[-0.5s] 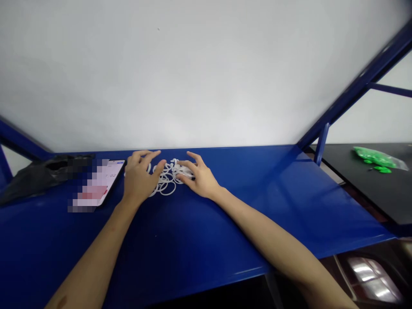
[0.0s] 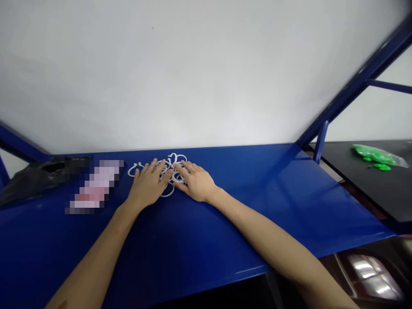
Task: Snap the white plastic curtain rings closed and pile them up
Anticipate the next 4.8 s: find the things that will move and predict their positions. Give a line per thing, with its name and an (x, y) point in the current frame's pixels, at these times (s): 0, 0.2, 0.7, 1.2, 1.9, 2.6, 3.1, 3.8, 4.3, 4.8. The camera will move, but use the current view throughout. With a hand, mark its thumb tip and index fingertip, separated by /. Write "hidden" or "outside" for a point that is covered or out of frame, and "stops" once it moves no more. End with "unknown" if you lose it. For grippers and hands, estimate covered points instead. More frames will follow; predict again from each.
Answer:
white plastic curtain ring: hidden hidden hidden (204, 179) (214, 191) (213, 190) (212, 193) (234, 177) (242, 176) (242, 176)
white plastic curtain ring: hidden hidden hidden hidden (198, 177) (198, 177) (198, 177) (196, 178) (210, 187) (212, 190)
pile of white curtain rings: (167, 174) (171, 174) (178, 174) stops
left hand: (171, 171)/(165, 162) (175, 171)/(172, 162) (174, 169)/(174, 164) (196, 189)/(201, 178) (185, 176)/(185, 169) (204, 188)/(203, 187) (206, 190)/(205, 193) (197, 187)/(198, 182) (209, 196)/(208, 198) (202, 186)/(202, 181)
right hand: (173, 185)/(175, 165) (176, 178)/(176, 162) (192, 168)/(190, 152) (215, 189)/(208, 179) (213, 201)/(214, 195) (211, 203)/(210, 189) (216, 193)/(213, 194) (234, 172)/(230, 168) (210, 210)/(212, 194) (220, 192)/(212, 186)

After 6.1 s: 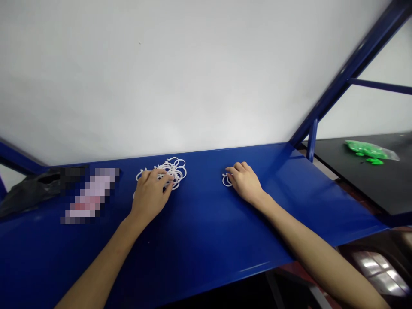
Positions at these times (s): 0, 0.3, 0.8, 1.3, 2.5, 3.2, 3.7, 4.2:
white plastic curtain ring: hidden hidden (204, 189) (200, 199) (221, 179) stops
white plastic curtain ring: hidden hidden hidden hidden (203, 195) (202, 199) (215, 183) hidden
left hand: (172, 181)/(173, 179) (176, 182)/(181, 181) (194, 192)/(193, 188) (195, 196)/(199, 200) (191, 198)/(200, 204) (195, 194)/(196, 202) (168, 179)/(170, 173) (192, 190)/(191, 192)
right hand: (229, 174)/(227, 170) (218, 180)/(215, 173) (210, 190)/(207, 184) (208, 200)/(204, 204) (209, 194)/(205, 187) (208, 198)/(207, 203) (218, 178)/(214, 174) (205, 202)/(204, 187)

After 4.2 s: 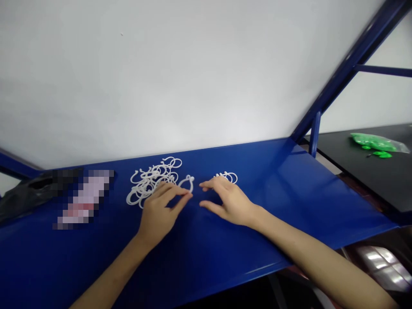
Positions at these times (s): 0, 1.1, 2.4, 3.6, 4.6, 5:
white plastic curtain ring: (186, 185) (196, 205) (216, 172) stops
white plastic curtain ring: hidden hidden (170, 184) (198, 203) (214, 177) (206, 178)
white plastic curtain ring: hidden hidden hidden hidden (186, 183) (193, 191)
left hand: (187, 192)/(187, 194) (189, 199)/(195, 206) (176, 183)/(170, 184) (193, 195)/(196, 192) (189, 190)/(185, 189) (197, 205)/(203, 201)
right hand: (201, 205)/(200, 188) (204, 204)/(200, 208) (200, 204)/(196, 191) (200, 202)/(196, 201) (219, 171)/(217, 165) (200, 191)/(202, 187)

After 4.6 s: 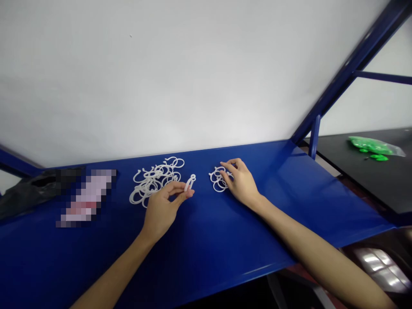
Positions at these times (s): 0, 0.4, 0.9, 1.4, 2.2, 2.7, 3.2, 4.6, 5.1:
white plastic curtain ring: (190, 183) (197, 190) (199, 201) (210, 188) (222, 181) (222, 181) hidden hidden hidden
white plastic curtain ring: hidden hidden hidden hidden (201, 195) (198, 203) (215, 178) hidden hidden
white plastic curtain ring: hidden hidden hidden hidden (170, 183) (170, 183) hidden (199, 194) (199, 196)
left hand: (193, 190)/(188, 188) (201, 204)/(207, 200) (195, 195)/(199, 197) (179, 190)/(188, 186) (201, 208)/(202, 207) (194, 199)/(197, 204) (184, 191)/(178, 184) (194, 192)/(194, 190) (195, 192)/(194, 192)
right hand: (222, 171)/(219, 165) (204, 191)/(206, 187) (207, 200)/(202, 203) (213, 183)/(208, 182) (204, 197)/(202, 193) (206, 208)/(201, 210) (218, 173)/(215, 173) (207, 199)/(200, 193) (208, 199)/(198, 195)

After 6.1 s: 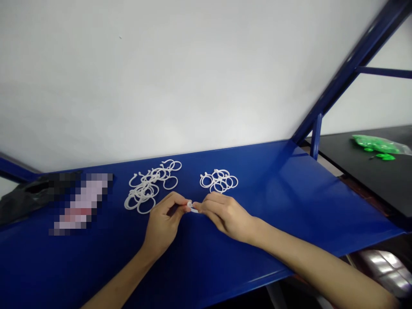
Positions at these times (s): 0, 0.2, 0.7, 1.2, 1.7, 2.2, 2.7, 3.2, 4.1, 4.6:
white plastic curtain ring: (193, 207) (201, 196) (221, 176) hidden hidden hidden hidden hidden hidden hidden
white plastic curtain ring: (170, 182) (170, 182) (179, 189) (196, 197) (194, 205) (194, 207) (195, 202) (222, 173) hidden hidden
left hand: (188, 202)/(187, 208) (190, 197)/(190, 196) (179, 194)/(180, 196) (193, 207)/(198, 207) (192, 201)/(193, 207) (189, 201)/(192, 207) (187, 199)/(192, 194) (166, 185)/(167, 184) (189, 202)/(193, 204) (189, 198)/(188, 195)
right hand: (203, 211)/(193, 213) (208, 193)/(199, 191) (218, 175)/(216, 172) (203, 201)/(200, 193) (203, 206)/(202, 211) (202, 206)/(197, 208) (201, 202)/(196, 200) (221, 169)/(219, 165) (200, 203)/(201, 199) (202, 201)/(195, 194)

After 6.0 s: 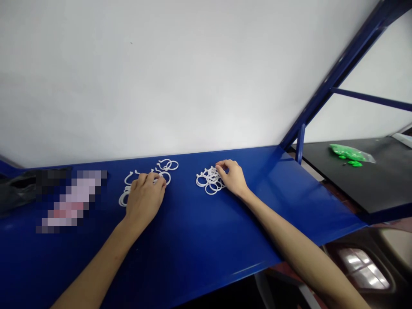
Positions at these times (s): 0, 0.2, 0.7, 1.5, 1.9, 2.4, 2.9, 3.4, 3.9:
white plastic curtain ring: hidden hidden (178, 200) (192, 197) (193, 205) (194, 194) (215, 172) hidden hidden
white plastic curtain ring: hidden hidden hidden hidden hidden hidden hidden (153, 187) (188, 197)
left hand: (165, 184)/(164, 184) (167, 185)/(166, 185) (178, 195)/(186, 192) (188, 195)/(189, 197) (188, 201)/(194, 208) (188, 196)/(189, 195) (158, 186)/(154, 188) (163, 183)/(160, 186) (192, 210)/(191, 213)
right hand: (218, 166)/(216, 168) (217, 166)/(216, 169) (203, 186)/(200, 182) (202, 195)/(191, 189) (201, 204)/(190, 203) (200, 192)/(194, 188) (214, 171)/(215, 166) (212, 174)/(212, 168) (194, 208)/(197, 203)

